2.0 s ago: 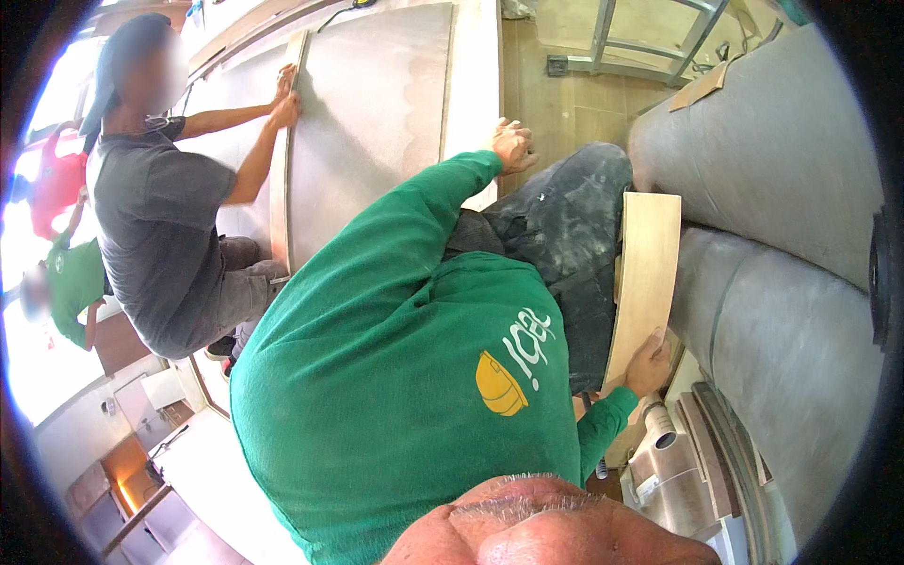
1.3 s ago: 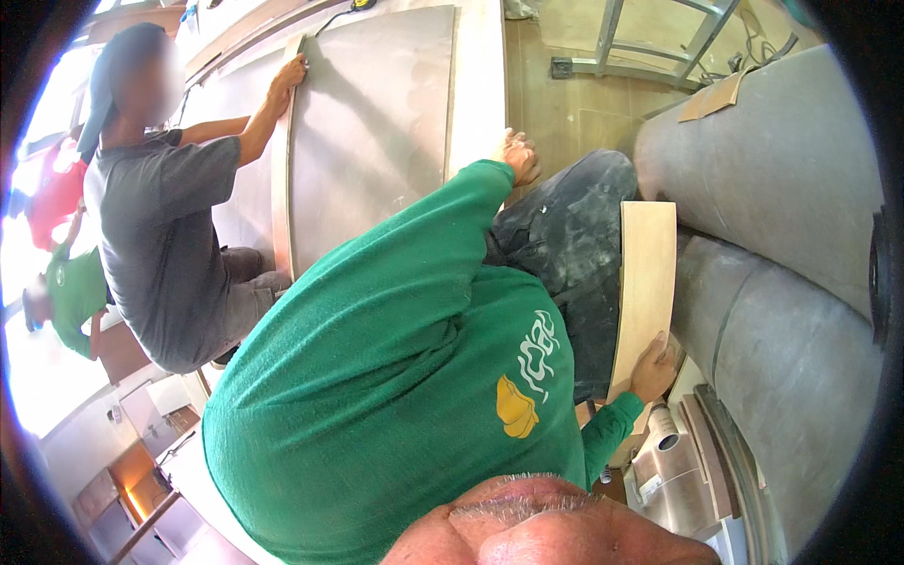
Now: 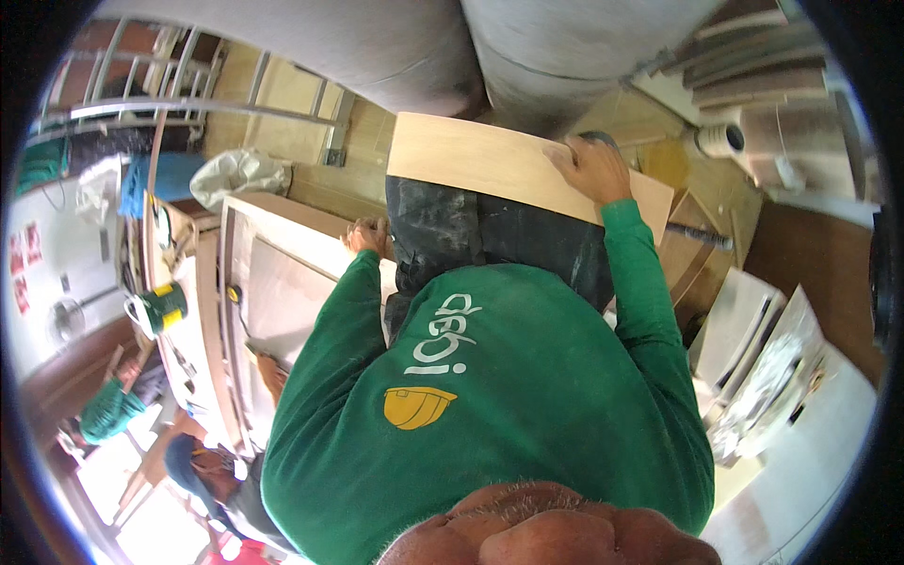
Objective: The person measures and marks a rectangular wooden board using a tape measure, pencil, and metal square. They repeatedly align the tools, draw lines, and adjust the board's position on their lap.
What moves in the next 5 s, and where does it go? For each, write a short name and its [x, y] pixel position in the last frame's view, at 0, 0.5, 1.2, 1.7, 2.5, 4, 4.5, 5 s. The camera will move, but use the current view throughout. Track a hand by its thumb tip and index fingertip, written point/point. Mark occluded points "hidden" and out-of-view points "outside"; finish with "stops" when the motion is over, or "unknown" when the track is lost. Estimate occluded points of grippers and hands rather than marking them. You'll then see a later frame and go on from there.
rectangular light wooden board: [523, 167] [545, 181] [571, 196] [478, 203] [478, 238] [549, 205] [534, 195] [539, 201]
pink plastic bag of tools: hidden hidden [621, 404] [621, 404] [621, 404] [583, 411] [591, 406] [587, 397]
shallow wooden drawer box: [688, 247] [688, 247] [688, 247] [688, 247] [686, 254] [675, 263] stops
left hand: [382, 220]/[374, 221] [335, 179]/[332, 174] [441, 130]/[413, 101] [334, 160]/[338, 161] [328, 184]/[327, 177] [427, 122]/[433, 107] [411, 132]/[410, 128] [418, 129]/[420, 123]
right hand: [549, 153]/[573, 155] [554, 159]/[568, 156] [663, 259]/[682, 252] [648, 230]/[651, 236] [674, 252]/[673, 256] [632, 409]/[628, 406] [635, 428]/[634, 434] [635, 395]/[636, 397]

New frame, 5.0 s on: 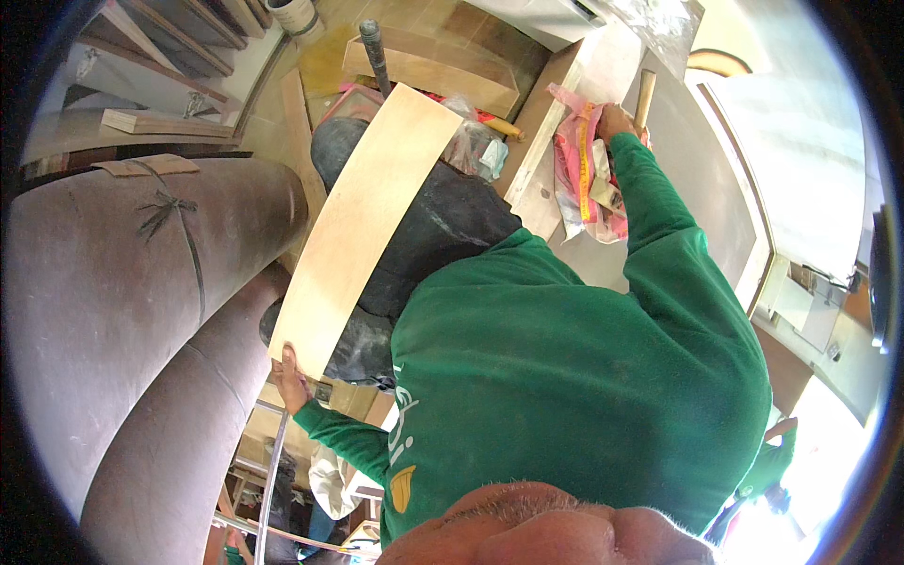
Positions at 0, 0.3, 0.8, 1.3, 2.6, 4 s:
pink plastic bag of tools: [593, 172] [604, 183] [595, 185] [589, 175] [584, 166] [658, 7]
left hand: [283, 349]/[281, 340] [281, 346]/[277, 337] [274, 336]/[267, 326] [278, 336]/[275, 326] [290, 330]/[280, 343] [290, 336]/[281, 344]
right hand: [596, 120]/[600, 118] [608, 136]/[613, 127] [606, 149]/[605, 138] [600, 133]/[597, 118] [566, 148]/[579, 142] unknown

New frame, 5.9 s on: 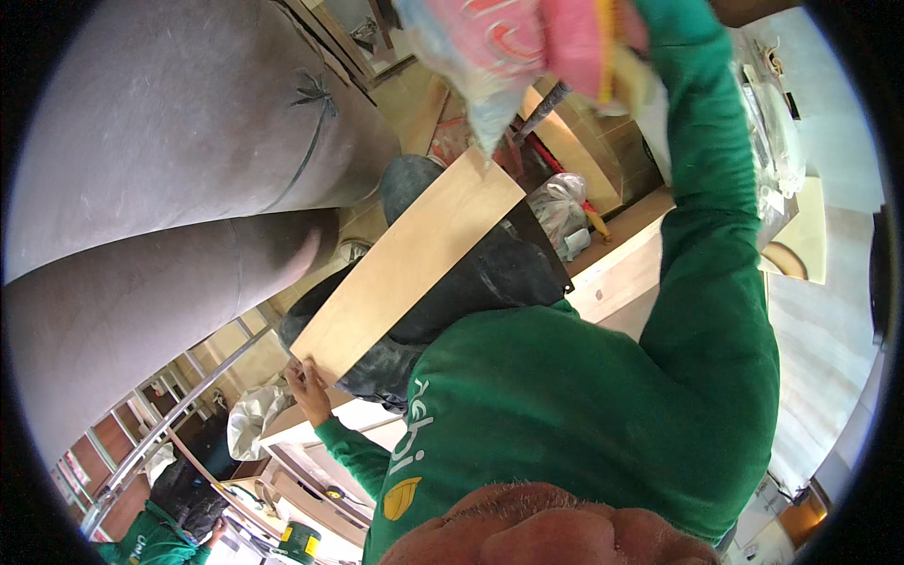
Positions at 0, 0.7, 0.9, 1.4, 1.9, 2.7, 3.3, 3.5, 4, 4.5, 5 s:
rectangular light wooden board: [410, 261] [405, 283] [411, 282] [411, 290] [411, 298] [413, 304] [419, 307] [421, 303] [432, 289] [421, 256] [460, 213]
pink plastic bag of tools: [516, 42] [446, 119] [447, 119] [462, 120] [472, 108] [468, 116] [470, 126] stops
metal try square: hidden hidden hidden hidden hidden hidden hidden hidden hidden [507, 106] [446, 160]
left hand: [304, 360]/[304, 360] [309, 390]/[308, 388] [303, 384]/[302, 381] [296, 385]/[295, 382] [294, 389]/[292, 389] [292, 390]/[286, 386] [295, 396]/[288, 393] [291, 389]/[283, 384] [291, 374]/[286, 369] [294, 346]/[269, 339] [361, 273]/[310, 228]

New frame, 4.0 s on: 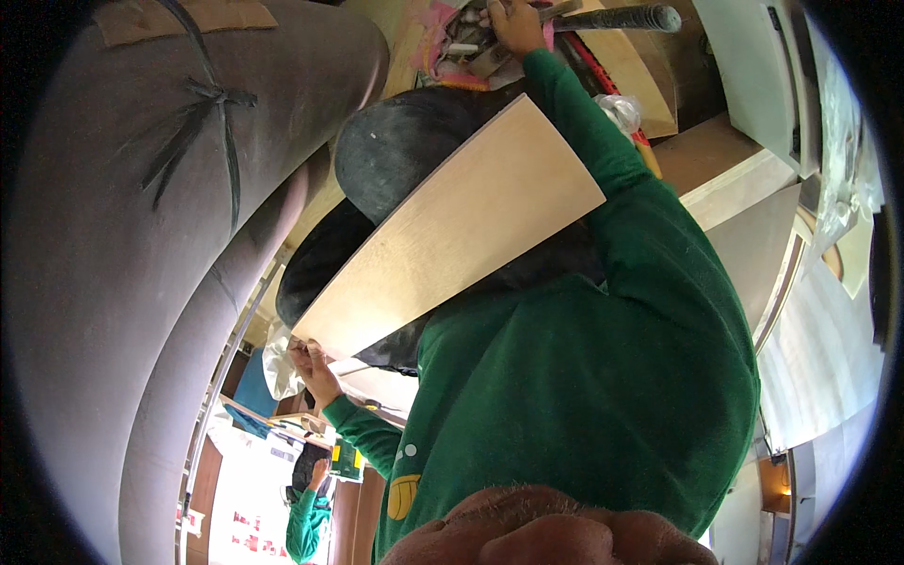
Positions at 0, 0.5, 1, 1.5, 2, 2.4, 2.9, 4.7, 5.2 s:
rectangular light wooden board: [445, 233] [427, 208] [466, 315] [456, 219] [439, 204] [446, 205] [444, 203] [447, 203] [434, 208]
metal try square: hidden [543, 17] [435, 243] [358, 273] [336, 260] [350, 284] [357, 299] [364, 299] [372, 270]
left hand: [308, 343]/[302, 333] [304, 320]/[278, 315] [348, 348]/[272, 274] [311, 309]/[329, 314] [285, 287]/[303, 279] [293, 306]/[314, 297] [296, 309]/[318, 307] [302, 318]/[319, 310] [315, 312]/[322, 297]
right hand: [491, 0]/[486, 0] [554, 15]/[535, 2] [593, 204]/[522, 173] [562, 58]/[539, 46] [473, 15]/[478, 10] [454, 23]/[460, 23] [446, 28]/[455, 31] [469, 24]/[478, 26] [472, 41]/[483, 46]

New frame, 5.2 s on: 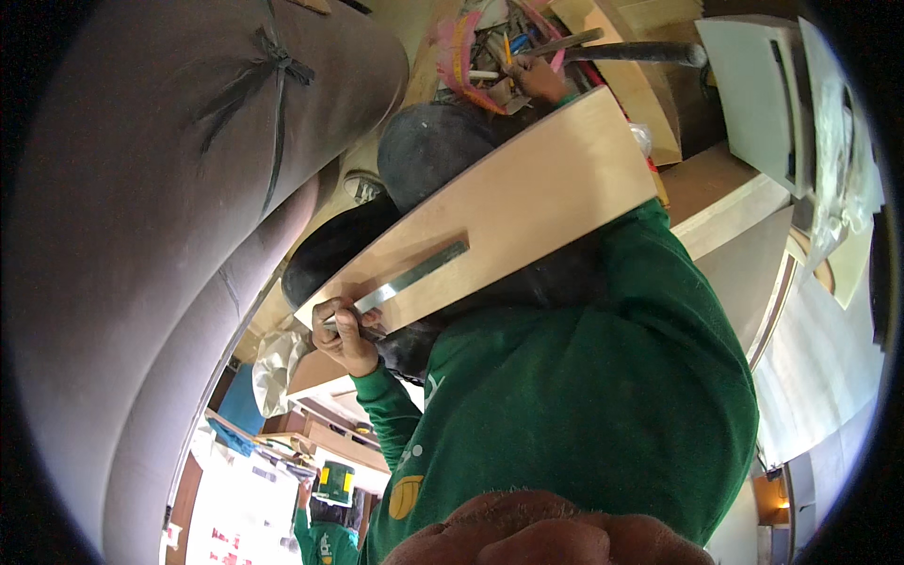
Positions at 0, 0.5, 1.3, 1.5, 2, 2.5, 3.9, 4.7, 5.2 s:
rectangular light wooden board: [483, 212] [455, 225] [461, 237] [470, 217] [414, 222] [408, 233] [409, 242] [433, 255] [455, 255]
metal try square: [403, 281] [400, 260] [371, 267] [413, 286] [377, 292] [372, 294] [376, 306] [395, 317] [394, 319]
yellow pencil: [507, 51] [558, 65] [678, 122] [690, 136] [577, 132] [520, 117] [636, 182] [486, 94] hidden
left hand: [343, 322]/[347, 309] [356, 301]/[361, 292] [377, 321]/[363, 296] [372, 331]/[360, 307] [358, 319]/[325, 301] [353, 312]/[319, 294] [337, 301]/[341, 308] stops
right hand: [491, 67]/[499, 73] [583, 119]/[581, 103] [665, 138]/[664, 143] [679, 137]/[673, 141] [581, 142]/[580, 143] [519, 129]/[522, 123] [640, 187]/[644, 173] [491, 96]/[496, 93] [491, 92]/[494, 87]

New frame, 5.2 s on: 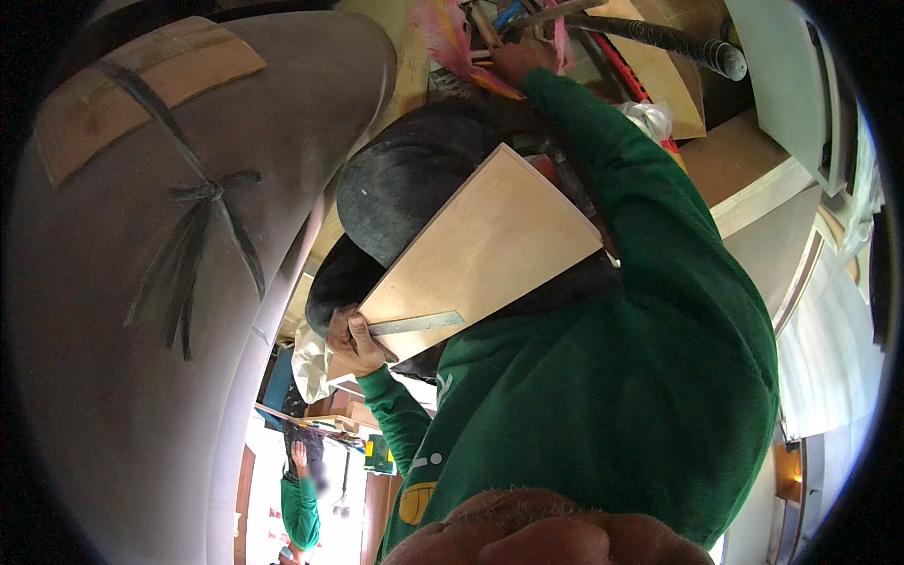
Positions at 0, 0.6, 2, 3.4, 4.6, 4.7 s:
rectangular light wooden board: [463, 257] [471, 259] [479, 264] [481, 256] [429, 363] [429, 363]
metal try square: [407, 325] [408, 326] [417, 330] [418, 323] [390, 378] [390, 378]
yellow pencil: hidden hidden hidden hidden [565, 304] [514, 330]
red tape measure: hidden hidden hidden hidden [493, 302] [463, 344]
left hand: [354, 317]/[362, 312] [354, 318]/[360, 310] [363, 323]/[364, 312] [364, 315]/[365, 304] [469, 400]/[411, 336] [477, 376]/[431, 315]
right hand: [496, 64]/[500, 58] [473, 52]/[480, 48] [480, 56]/[483, 47] [501, 57]/[504, 47] [522, 322]/[519, 293] [491, 349]/[484, 324]

